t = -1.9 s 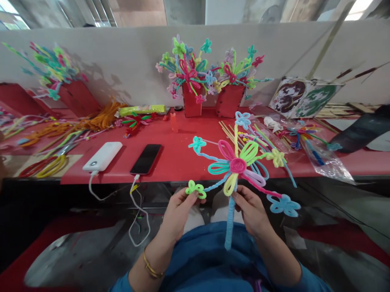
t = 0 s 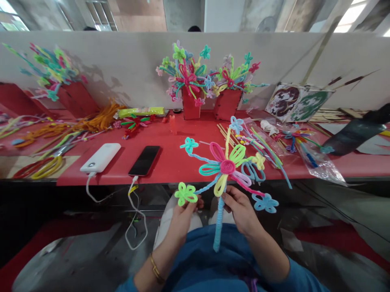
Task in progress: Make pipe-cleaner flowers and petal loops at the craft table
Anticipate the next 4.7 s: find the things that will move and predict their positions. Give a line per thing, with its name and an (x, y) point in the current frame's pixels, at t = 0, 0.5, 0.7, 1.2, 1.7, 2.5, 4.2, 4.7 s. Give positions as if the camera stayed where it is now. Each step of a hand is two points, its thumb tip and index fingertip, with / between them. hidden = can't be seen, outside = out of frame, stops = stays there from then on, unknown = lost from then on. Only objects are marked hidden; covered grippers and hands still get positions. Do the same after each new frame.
multicolored pipe-cleaner flower with blue stem: (227, 168) (212, 172) (208, 174) (208, 177) (208, 177) (204, 179) (210, 183) (208, 185)
left hand: (195, 196)/(200, 195) (212, 199)/(212, 195) (213, 200)/(214, 200) (199, 195)/(196, 193) (201, 195)/(200, 186) (192, 189)/(198, 188) (201, 191)/(203, 187) (200, 191)/(201, 192)
right hand: (221, 192)/(218, 194) (208, 199)/(207, 196) (206, 203)/(205, 199) (207, 204)/(207, 207) (206, 202)/(204, 202) (203, 208)/(204, 211) (207, 186)/(203, 180) (207, 187)/(204, 184)

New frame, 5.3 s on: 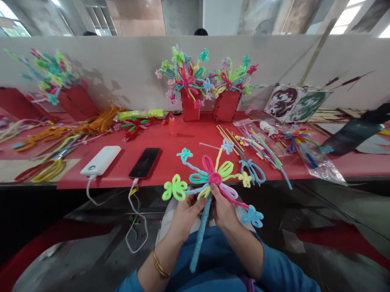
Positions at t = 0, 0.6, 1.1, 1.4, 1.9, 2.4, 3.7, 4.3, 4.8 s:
multicolored pipe-cleaner flower with blue stem: (214, 180) (208, 185) (215, 179) (201, 176) (209, 182) (201, 188) (209, 197) (195, 181) (196, 181)
left hand: (207, 197)/(207, 189) (202, 193)/(204, 187) (212, 202)/(214, 193) (201, 198)/(203, 198) (208, 203)/(209, 204) (202, 194)/(202, 192) (210, 200)/(209, 205) (196, 186)/(198, 187) (199, 185)/(201, 187)
right hand: (212, 184)/(207, 183) (208, 192)/(205, 186) (215, 187)/(211, 185) (214, 194)/(212, 186) (217, 185)/(217, 183) (207, 191)/(206, 190) (227, 173)/(221, 179) (219, 190)/(215, 185) (212, 202)/(207, 201)

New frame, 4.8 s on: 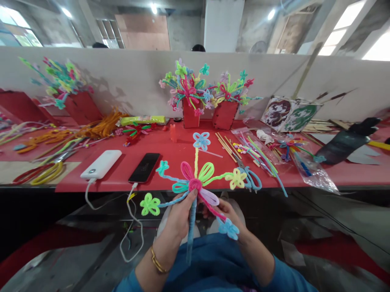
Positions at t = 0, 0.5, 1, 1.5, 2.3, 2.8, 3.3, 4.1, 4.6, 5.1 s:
multicolored pipe-cleaner flower with blue stem: (195, 186) (209, 172) (209, 173) (210, 172) (221, 167) (202, 177) (197, 180) (200, 180) (199, 181) (204, 191)
left hand: (198, 190)/(199, 191) (203, 191)/(206, 186) (204, 192)/(205, 189) (203, 191)/(205, 186) (214, 211)/(217, 220) (203, 181)/(202, 184) (199, 182)/(197, 187) (205, 190)/(203, 190) (202, 191)/(200, 192) (205, 193)/(205, 190)
right hand: (210, 206)/(205, 205) (205, 199)/(205, 199) (206, 198)/(206, 199) (207, 198)/(207, 201) (215, 190)/(214, 190) (203, 202)/(202, 201) (204, 205)/(202, 206) (206, 206)/(203, 204) (204, 206)/(202, 205) (218, 195)/(212, 198)

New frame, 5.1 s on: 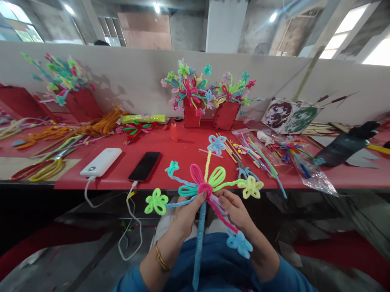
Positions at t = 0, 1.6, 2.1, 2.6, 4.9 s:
multicolored pipe-cleaner flower with blue stem: (205, 191) (225, 202) (232, 206) (213, 189) (208, 184)
left hand: (205, 193)/(205, 190) (225, 203)/(226, 200) (231, 206)/(232, 207) (217, 192)/(218, 194) (209, 187)/(209, 187)
right hand: (219, 195)/(213, 198) (237, 178)/(227, 176) unknown

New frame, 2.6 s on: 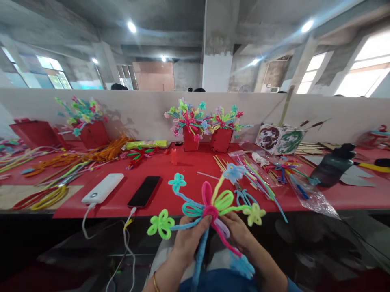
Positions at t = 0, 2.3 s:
left hand: (213, 216)/(214, 218) (206, 211)/(206, 211)
right hand: (217, 216)/(214, 223) (207, 226)/(203, 218)

